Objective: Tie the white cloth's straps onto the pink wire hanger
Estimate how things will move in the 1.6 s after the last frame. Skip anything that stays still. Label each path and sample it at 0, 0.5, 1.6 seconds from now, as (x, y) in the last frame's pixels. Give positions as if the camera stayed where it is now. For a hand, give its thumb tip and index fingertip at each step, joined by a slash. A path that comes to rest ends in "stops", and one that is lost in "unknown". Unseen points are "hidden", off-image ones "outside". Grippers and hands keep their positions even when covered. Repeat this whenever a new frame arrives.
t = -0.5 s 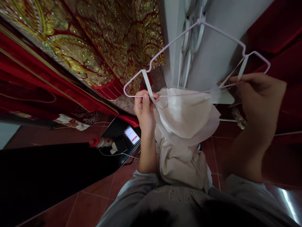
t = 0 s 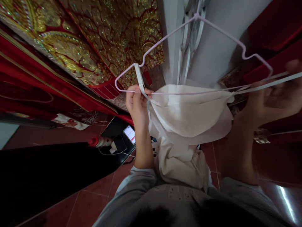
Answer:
left hand: (139, 85)/(142, 93) (145, 98)/(150, 95) (137, 83)/(141, 89)
right hand: (249, 92)/outside (191, 106)/(198, 88) (231, 71)/(252, 53)

